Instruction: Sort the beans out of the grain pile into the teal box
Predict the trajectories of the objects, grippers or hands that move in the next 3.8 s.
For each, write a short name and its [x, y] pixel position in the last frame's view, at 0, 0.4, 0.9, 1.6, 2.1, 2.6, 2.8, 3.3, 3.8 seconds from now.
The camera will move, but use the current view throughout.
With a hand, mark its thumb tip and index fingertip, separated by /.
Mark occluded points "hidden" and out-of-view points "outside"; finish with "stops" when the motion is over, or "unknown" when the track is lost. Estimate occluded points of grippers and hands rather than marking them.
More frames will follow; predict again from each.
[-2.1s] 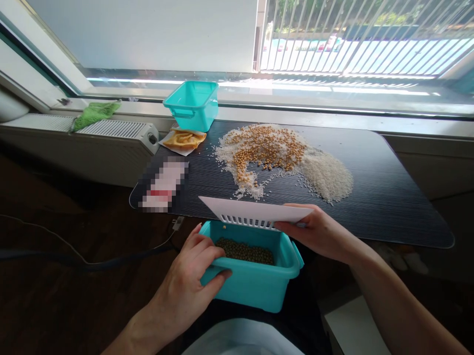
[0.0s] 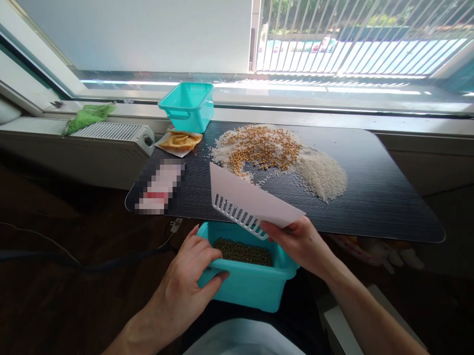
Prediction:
white slotted comb card: [250, 204] [269, 199] [312, 188] [287, 178] [284, 185] [287, 193] [285, 186] [272, 192] [275, 182]
right hand: [262, 223]/[254, 215] [272, 221]/[269, 217] [310, 209]/[309, 211] [296, 196]/[295, 204] [296, 203]/[290, 195] [297, 211]/[290, 201] [295, 206]/[288, 196] [287, 208]/[278, 201] [288, 201]/[281, 193]

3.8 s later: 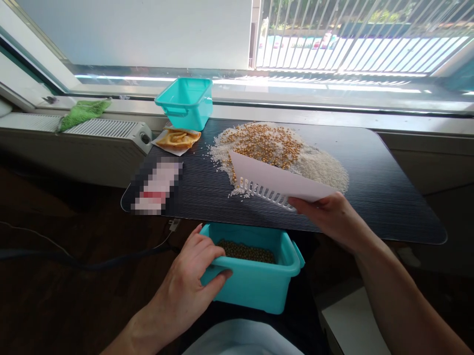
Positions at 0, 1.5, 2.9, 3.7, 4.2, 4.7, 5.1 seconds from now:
white slotted comb card: [276, 182] [261, 191] [306, 181] [302, 203] [275, 213] [290, 185] [289, 178]
right hand: [289, 202]/[282, 193] [281, 207]/[273, 201] [301, 203]/[301, 211] [312, 224]/[305, 211] [293, 225]/[281, 213] [296, 206]/[293, 206] [298, 197]/[302, 207]

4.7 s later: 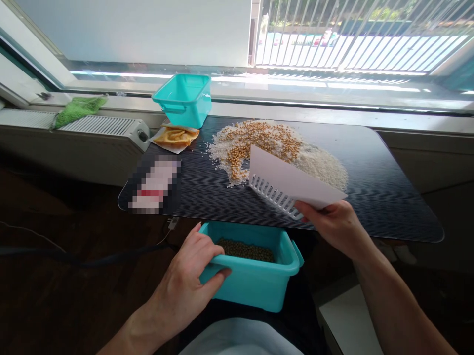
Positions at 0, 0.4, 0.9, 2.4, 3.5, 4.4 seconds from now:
white slotted comb card: [289, 183] [288, 177] [290, 184] [273, 186] [279, 187] [281, 197]
right hand: [295, 204]/[292, 205] [297, 195]/[301, 206] [299, 203]/[293, 194] [287, 199]/[285, 197] [293, 203]/[288, 196] [296, 212]/[289, 203]

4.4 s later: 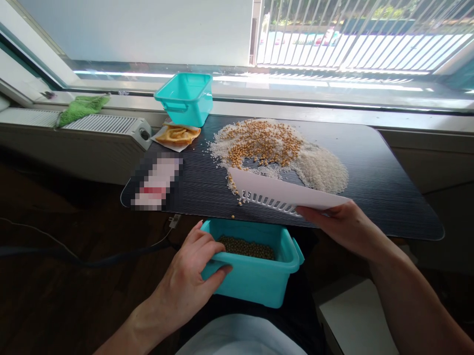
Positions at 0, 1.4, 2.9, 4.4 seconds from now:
white slotted comb card: [281, 194] [273, 187] [215, 204] [270, 187]
teal box with beans: [250, 261] [249, 262] [215, 253] [247, 261]
left hand: [224, 259]/[226, 256] [223, 258]/[225, 257] [195, 252]/[194, 246] [220, 254]/[222, 252]
right hand: [297, 209]/[289, 200] [287, 204]/[281, 201] [242, 210]/[235, 208] [285, 205]/[276, 197]

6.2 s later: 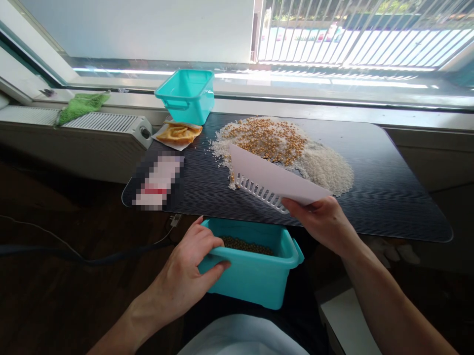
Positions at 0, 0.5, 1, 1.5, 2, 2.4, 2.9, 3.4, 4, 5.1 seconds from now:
white slotted comb card: [271, 179] [262, 192] [266, 183] [258, 173] [255, 181] [252, 185] [255, 179] [248, 186] [239, 192] [290, 178]
teal box with beans: [249, 262] [249, 263] [245, 260] [245, 261] [240, 260] [235, 259] [234, 258] [233, 258] [223, 255] [235, 258]
left hand: [222, 255]/[224, 253] [222, 256]/[225, 251] [218, 255]/[221, 250] [218, 255]/[221, 253] [214, 255]/[216, 249] [210, 253]/[212, 247] [210, 253]/[212, 247] [210, 252]/[211, 246] [200, 250]/[201, 244] [210, 252]/[213, 250]
right hand: [284, 200]/[278, 195] [282, 206]/[277, 202] [282, 203]/[274, 194] [273, 190]/[270, 186] [271, 196]/[263, 188] [270, 199]/[264, 191] [271, 197]/[264, 189] [268, 203]/[263, 201] [258, 206]/[251, 202] [289, 201]/[291, 214]

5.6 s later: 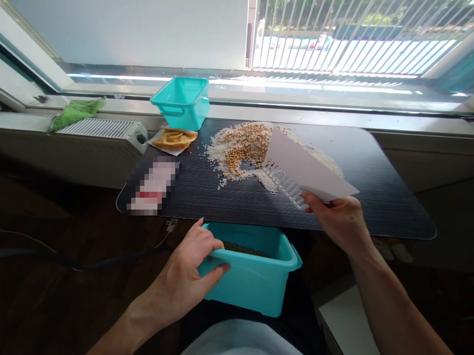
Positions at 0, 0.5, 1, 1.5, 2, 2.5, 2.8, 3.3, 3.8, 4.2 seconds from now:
white slotted comb card: [304, 171] [269, 165] [270, 176] [261, 177] [270, 188] [244, 190] [236, 210] [271, 183] [279, 164] [271, 169]
teal box with beans: [249, 267] [247, 267] [246, 266] [245, 266] [241, 264] [226, 260] [222, 258] [237, 264] stops
left hand: [221, 259]/[224, 256] [219, 257]/[222, 254] [219, 257]/[222, 253] [217, 258]/[221, 254] [214, 257]/[217, 251] [202, 253]/[204, 246] [200, 254]/[201, 246] [210, 258]/[214, 252] stops
right hand: [303, 194]/[306, 206] [279, 185]/[279, 191] [283, 193]/[279, 190] [276, 194]/[274, 194] [284, 204]/[276, 193] [261, 206]/[256, 200] [259, 217]/[252, 211] [274, 205]/[272, 206] [284, 187]/[286, 198] [279, 190]/[281, 198]

